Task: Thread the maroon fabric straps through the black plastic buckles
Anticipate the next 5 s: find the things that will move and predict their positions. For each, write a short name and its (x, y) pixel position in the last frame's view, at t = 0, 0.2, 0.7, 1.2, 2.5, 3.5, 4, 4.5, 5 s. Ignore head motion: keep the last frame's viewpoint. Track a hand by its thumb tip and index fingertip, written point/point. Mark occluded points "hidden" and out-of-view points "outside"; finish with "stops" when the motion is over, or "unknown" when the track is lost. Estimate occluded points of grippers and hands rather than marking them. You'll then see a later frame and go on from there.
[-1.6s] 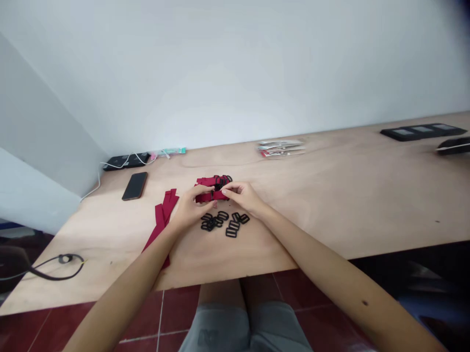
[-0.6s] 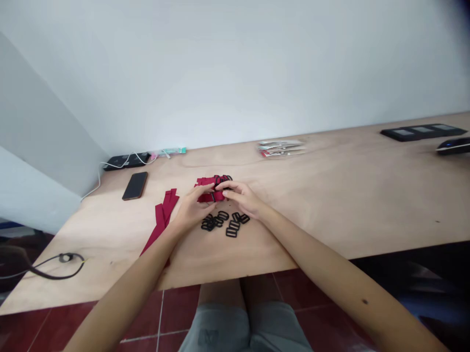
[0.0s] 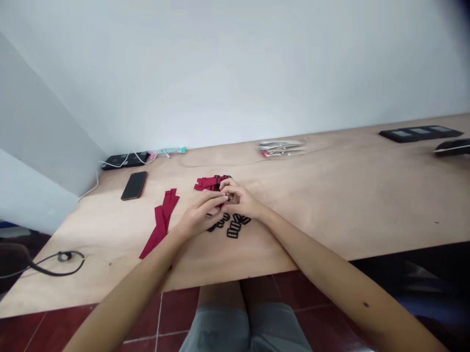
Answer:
maroon fabric strap: (225, 198) (219, 197) (215, 199) (206, 196) (208, 196) (211, 203) stops
black plastic buckle: (225, 217) (225, 217) (225, 217) (222, 217) (222, 194) (220, 204) stops
left hand: (222, 208)/(227, 200) (208, 201)/(215, 189) (211, 202)/(216, 202) (207, 195)/(209, 198) (210, 195)/(214, 194) (217, 204)/(219, 208) (217, 199)/(216, 200) (220, 206)/(219, 198) (219, 205)/(220, 199)
right hand: (219, 209)/(220, 200) (221, 196)/(226, 199) (217, 200)/(221, 198) (218, 216)/(214, 214) (224, 195)/(219, 189) (221, 204)/(218, 198) (219, 201)/(221, 200) (218, 203)/(222, 204) (219, 202)/(225, 203)

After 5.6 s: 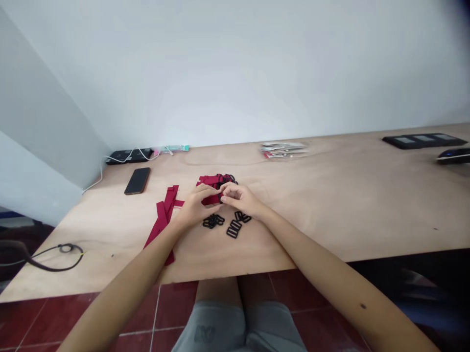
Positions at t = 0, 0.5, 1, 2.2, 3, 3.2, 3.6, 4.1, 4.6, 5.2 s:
maroon fabric strap: (211, 199) (219, 196) (219, 196) (215, 196) (215, 194) (216, 195) (213, 196) (214, 196) (220, 190) (216, 194)
left hand: (220, 204)/(221, 195) (217, 204)/(215, 194) (219, 204)/(219, 193) (222, 202)/(218, 192) (221, 201)/(217, 189) (222, 203)/(218, 192) (221, 201)/(221, 192) (220, 200)/(223, 192) (218, 197)/(216, 187) (221, 199)/(220, 191)
right hand: (220, 199)/(226, 201) (230, 190)/(235, 194) (235, 181)/(236, 185) (224, 195)/(221, 191) (223, 194)/(219, 185) (223, 196)/(219, 188) (221, 199)/(225, 191) (221, 196)/(227, 198) (233, 184)/(241, 188) (227, 185)/(226, 182)

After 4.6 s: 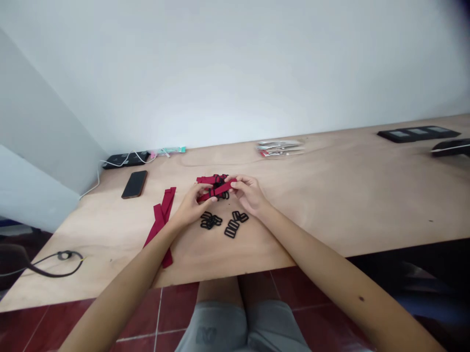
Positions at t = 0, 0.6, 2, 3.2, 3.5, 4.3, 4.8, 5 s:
maroon fabric strap: (217, 191) (213, 195) (210, 202) (213, 195) (215, 197) (211, 193) stops
black plastic buckle: (212, 193) (215, 194) hidden (215, 194) (217, 192) (223, 190) stops
left hand: (215, 198)/(213, 188) (218, 199)/(216, 192) (220, 206)/(219, 196) (214, 195)/(211, 198) (214, 197)/(212, 200) (205, 189)/(202, 193) (203, 188)/(202, 188) (189, 191)/(187, 186)
right hand: (229, 184)/(238, 188) (223, 186)/(223, 183) (216, 199)/(213, 188) (218, 192)/(214, 188) (214, 203)/(212, 194) (220, 193)/(220, 187) (223, 195)/(221, 191) (223, 192)/(222, 190)

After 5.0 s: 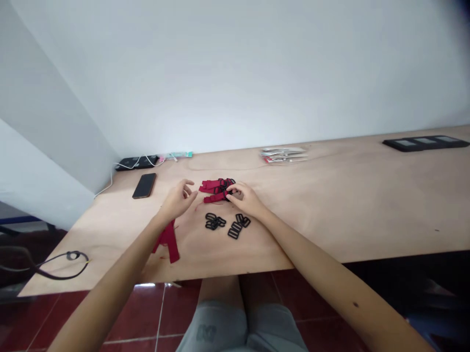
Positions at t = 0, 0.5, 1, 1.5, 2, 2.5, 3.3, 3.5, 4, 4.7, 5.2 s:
maroon fabric strap: (170, 235) (166, 236) (187, 221) (206, 200) (196, 219) (196, 220) (194, 222) (194, 222) (194, 221) (194, 222) (198, 220)
black plastic buckle: (245, 222) (245, 222) (245, 222) (245, 222) (245, 222) (245, 222) (245, 222) (245, 221) (235, 210) (221, 201) (221, 202)
left hand: (196, 193)/(194, 188) (167, 215)/(171, 207) (199, 203)/(209, 193) (210, 202)/(217, 191) (211, 199)/(215, 193) (210, 199)/(214, 199) (210, 201)/(214, 200) (210, 200)/(214, 200) (214, 199)/(216, 199) (218, 201)/(220, 201) (217, 204)/(218, 198)
right hand: (228, 195)/(227, 194) (221, 219)/(215, 218) (224, 213)/(221, 213) (221, 225)/(218, 220) (226, 219)/(222, 214) (222, 218)/(221, 216) (233, 215)/(232, 214) (245, 229)/(236, 220) (230, 214)/(230, 211) (222, 199)/(221, 196) (220, 201)/(225, 204)

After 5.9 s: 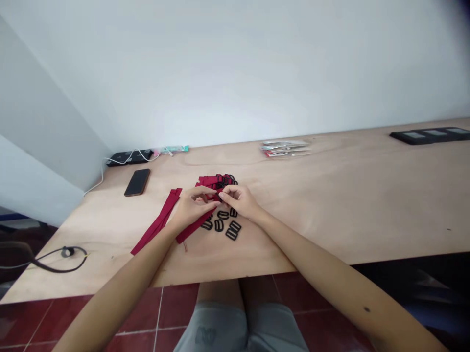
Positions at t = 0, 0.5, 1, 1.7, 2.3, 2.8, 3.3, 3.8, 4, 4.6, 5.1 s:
maroon fabric strap: (200, 222) (220, 193) (217, 193) (215, 195) (210, 198) (214, 197) (217, 196) (218, 197) (215, 193) (210, 195) (210, 195)
black plastic buckle: (220, 198) (214, 195) (212, 193) (213, 195) (217, 197) (209, 197) (203, 197) hidden hidden hidden hidden
left hand: (219, 202)/(215, 195) (218, 203)/(215, 191) (215, 198)/(213, 187) (217, 199)/(215, 189) (217, 202)/(217, 188) (221, 207)/(229, 198) (206, 202)/(213, 191) (210, 199)/(213, 201) (206, 197)/(212, 193) (202, 199)/(213, 198) (207, 195)/(212, 197)
right hand: (217, 194)/(222, 201) (231, 179)/(236, 189) (228, 186)/(230, 178) (222, 191)/(220, 190) (220, 196)/(221, 189) (220, 200)/(219, 195) (223, 195)/(222, 184) (220, 204)/(224, 199) (222, 217)/(225, 210) (224, 219)/(219, 210) (222, 214)/(219, 212)

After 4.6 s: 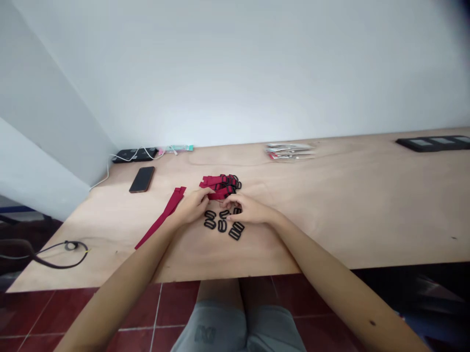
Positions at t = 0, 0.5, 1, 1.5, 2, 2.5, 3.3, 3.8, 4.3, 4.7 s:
maroon fabric strap: (214, 195) (214, 194) (216, 195) (217, 197) (217, 205) (219, 202) (219, 199) (218, 199) (223, 197) (228, 190)
black plastic buckle: (225, 214) (224, 211) (226, 195) (229, 198) (229, 203) (228, 201) (226, 199) (222, 197) (220, 199) (213, 193)
left hand: (206, 198)/(217, 197) (212, 194)/(216, 196) (214, 194)/(213, 201) (215, 197)/(213, 206) (218, 202)/(212, 211) (222, 201)/(218, 207) (220, 200)/(221, 195) (220, 198)/(219, 193) (222, 205)/(222, 196) (216, 198)/(216, 188)
right hand: (228, 219)/(223, 210) (225, 214)/(223, 212) (228, 197)/(229, 189) (230, 196)/(226, 190) (229, 199)/(226, 193) (228, 198)/(227, 194) (227, 196)/(227, 191) (228, 193)/(227, 193) (230, 192)/(234, 198) (243, 183)/(241, 186)

